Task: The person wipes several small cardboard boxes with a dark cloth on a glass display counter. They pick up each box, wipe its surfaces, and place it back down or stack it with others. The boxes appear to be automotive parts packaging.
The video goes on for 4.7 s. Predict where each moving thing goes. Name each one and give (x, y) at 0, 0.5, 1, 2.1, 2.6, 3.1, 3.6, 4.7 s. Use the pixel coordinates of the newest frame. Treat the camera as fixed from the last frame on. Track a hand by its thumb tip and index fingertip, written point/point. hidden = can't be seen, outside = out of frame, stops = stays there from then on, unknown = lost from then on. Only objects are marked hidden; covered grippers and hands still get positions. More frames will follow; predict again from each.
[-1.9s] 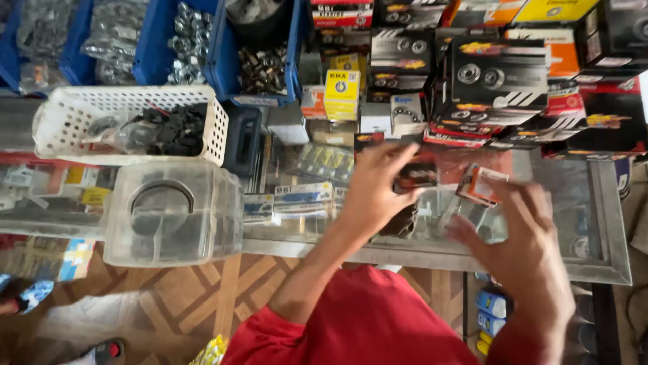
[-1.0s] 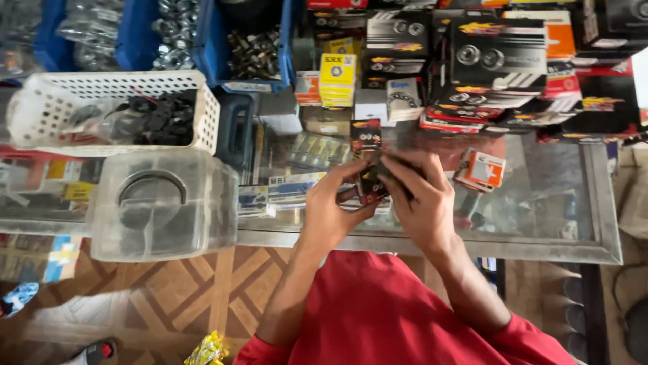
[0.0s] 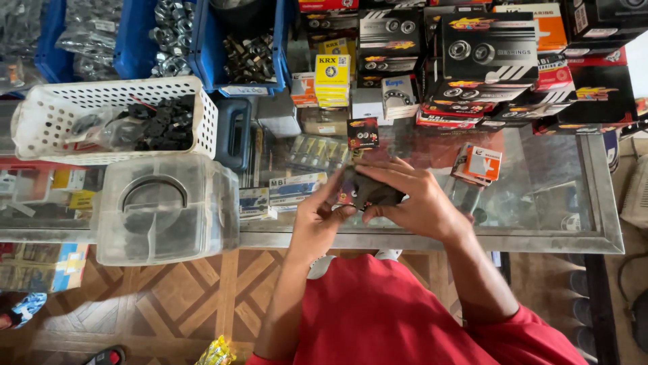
dark cloth: (377, 190) (382, 199) (394, 197) (421, 179) (409, 197) (402, 188) (403, 181) (395, 194)
small black and red bearing boxes: (350, 190) (357, 177) (362, 191) (386, 195) (364, 181) (371, 183) (383, 189) (362, 185)
left hand: (354, 209)/(344, 168) (361, 196)/(341, 175) (376, 218)/(356, 171) (391, 219)/(365, 192) (384, 203)/(347, 170) (372, 201)/(344, 156) (382, 213)/(368, 164) (366, 205)/(354, 162)
right hand: (362, 225)/(357, 169) (382, 211)/(390, 170) (405, 217)/(385, 174) (411, 186)/(408, 166) (394, 209)/(397, 178) (389, 200)/(397, 166) (394, 214)/(380, 186) (375, 203)/(381, 150)

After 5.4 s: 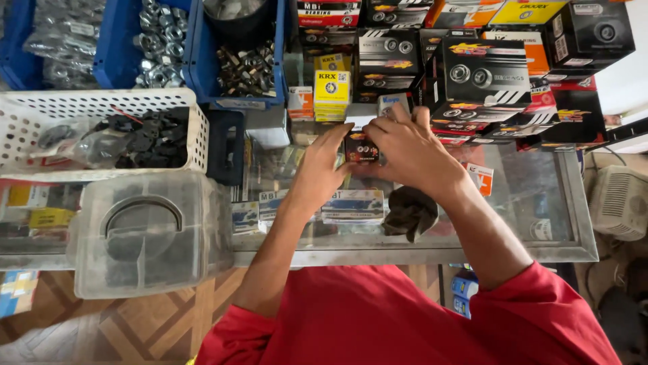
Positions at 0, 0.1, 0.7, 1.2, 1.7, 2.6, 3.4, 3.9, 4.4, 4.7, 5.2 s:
dark cloth: (410, 211) (410, 211) (410, 211) (410, 211) (410, 211) (410, 211) (447, 221) (449, 211) (437, 167) (433, 176) (437, 160)
small black and red bearing boxes: hidden hidden hidden hidden hidden (428, 179) (449, 172) (417, 171) (406, 180) stops
left hand: (353, 165)/(350, 123) (355, 164)/(347, 121) (351, 168)/(342, 125) (352, 175)/(341, 123) (353, 173)/(343, 126) (374, 189)/(368, 147) (458, 190)/(459, 152) (432, 196)/(430, 153) (423, 204)/(422, 154) (422, 207)/(427, 157) (421, 205)/(421, 147)
right hand: (355, 175)/(374, 136) (352, 174)/(373, 136) (378, 161)/(364, 133) (362, 178)/(373, 141) (450, 203)/(466, 147) (460, 195)/(477, 151) (425, 245)/(438, 219) (430, 223)/(435, 208) (439, 195)/(443, 172) (429, 197)/(436, 176) (428, 180)/(442, 155)

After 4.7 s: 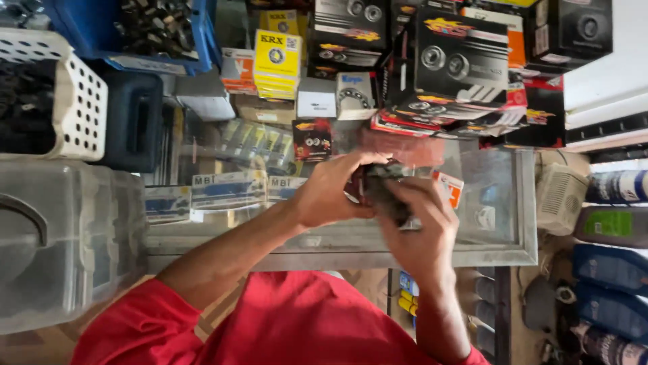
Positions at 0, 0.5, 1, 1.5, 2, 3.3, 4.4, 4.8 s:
dark cloth: (387, 193) (392, 175) (368, 183) (362, 174) (392, 184) (400, 167) (399, 186) (412, 183)
small black and red bearing boxes: (360, 182) (361, 182) (356, 163) (351, 163) (370, 165) (365, 171) (367, 174) (377, 179)
left hand: (375, 213)/(385, 157) (374, 211)/(380, 144) (363, 202)/(365, 132) (357, 199)/(363, 129) (356, 168)/(369, 135) (370, 198)/(370, 149) (368, 208)/(375, 153) (370, 217)/(386, 145)
right hand: (384, 205)/(392, 182) (384, 187)/(402, 160) (369, 205)/(368, 179) (353, 195)/(359, 171) (393, 199)/(396, 175) (391, 193)/(405, 167) (388, 216)/(406, 185) (408, 198)/(414, 177)

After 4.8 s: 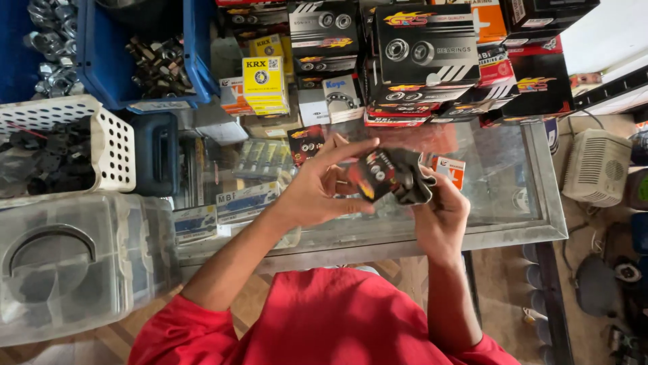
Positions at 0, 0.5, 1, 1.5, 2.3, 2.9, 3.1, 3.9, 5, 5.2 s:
dark cloth: (411, 175) (385, 177) (392, 173) (394, 200) (399, 191) (380, 200) (372, 207) (394, 221) (395, 216) (395, 216)
small black and red bearing boxes: (374, 175) (356, 169) (363, 168) (373, 192) (371, 186) (358, 198) (355, 201) (353, 200) (303, 145) (305, 145)
left hand: (371, 211)/(377, 142) (368, 203)/(364, 150) (371, 198)/(353, 150) (372, 222)/(380, 168) (378, 217)/(373, 161) (371, 235)/(376, 160) (366, 251)/(378, 161) (336, 225)/(358, 130) (298, 166)/(284, 121) (300, 167)/(288, 127)
right hand: (413, 191)/(416, 170) (379, 209)/(398, 172) (383, 204)/(398, 177) (385, 219)/(366, 187) (382, 228)/(389, 194) (386, 245)/(365, 199) (383, 236)/(362, 205) (376, 246)/(383, 191) (309, 173)/(304, 117) (314, 172)/(305, 124)

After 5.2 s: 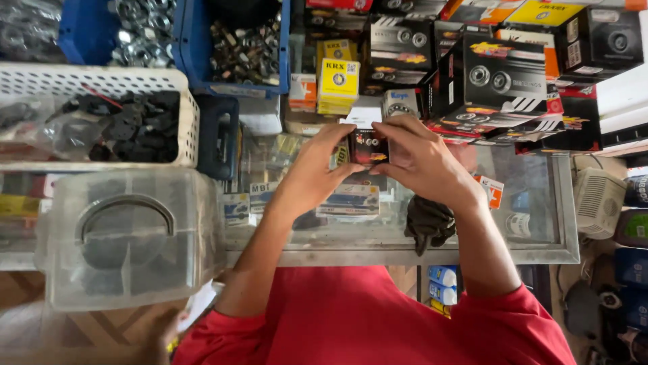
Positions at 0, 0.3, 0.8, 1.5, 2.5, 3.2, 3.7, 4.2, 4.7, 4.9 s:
small black and red bearing boxes: (371, 145) (369, 144) (366, 143) (363, 138) (358, 143) (357, 147) (363, 141) (358, 144) stops
small orange and white box: (489, 192) (489, 192) (489, 192) (489, 192) (489, 192) (489, 192) (489, 192) (489, 192) (418, 206) (418, 208)
left hand: (361, 166)/(354, 126) (361, 166)/(353, 124) (357, 167)/(349, 123) (352, 163)/(348, 120) (343, 164)/(341, 125) (341, 165)/(339, 126) (358, 166)/(350, 123) (351, 167)/(333, 112) (421, 236)/(425, 168) (426, 241)/(422, 175)
right hand: (376, 172)/(376, 126) (380, 168)/(375, 127) (381, 164)/(375, 119) (373, 158)/(368, 108) (370, 158)/(357, 113) (375, 158)/(362, 117) (378, 164)/(368, 113) (482, 210)/(499, 157) (425, 221)/(432, 182) (427, 233)/(432, 186)

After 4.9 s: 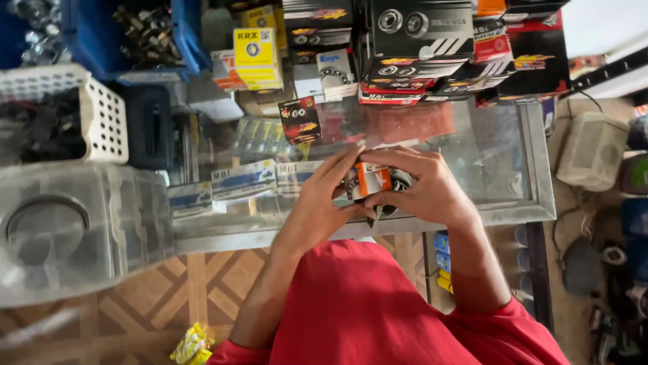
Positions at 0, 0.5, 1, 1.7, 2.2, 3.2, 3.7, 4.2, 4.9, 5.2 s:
dark cloth: (395, 189) (395, 189) (413, 178) (345, 187) (333, 197) (332, 189) (326, 182) (349, 172) (334, 180) (334, 172)
small orange and white box: (373, 179) (423, 146) stops
small white Koyo bearing box: (351, 185) (337, 184) (340, 182) (326, 199) (316, 185) (299, 202) (295, 213) (307, 206) (287, 209) (290, 206)
left hand: (373, 212)/(360, 143) (351, 199)/(333, 157) (352, 198)/(333, 162) (346, 209)/(325, 157) (339, 210)/(303, 149) (299, 199)/(281, 171) (301, 214)/(281, 206) (307, 228)/(281, 224) (309, 235)/(265, 206) (308, 243)/(274, 220)
right hand: (369, 204)/(366, 152) (408, 163)/(418, 127) (410, 188)/(414, 168) (350, 205)/(346, 193) (341, 218)/(329, 196) (335, 220)/(339, 207) (336, 211)/(334, 194) (348, 211)/(355, 191) (338, 212)/(337, 190) (337, 209)/(338, 187)

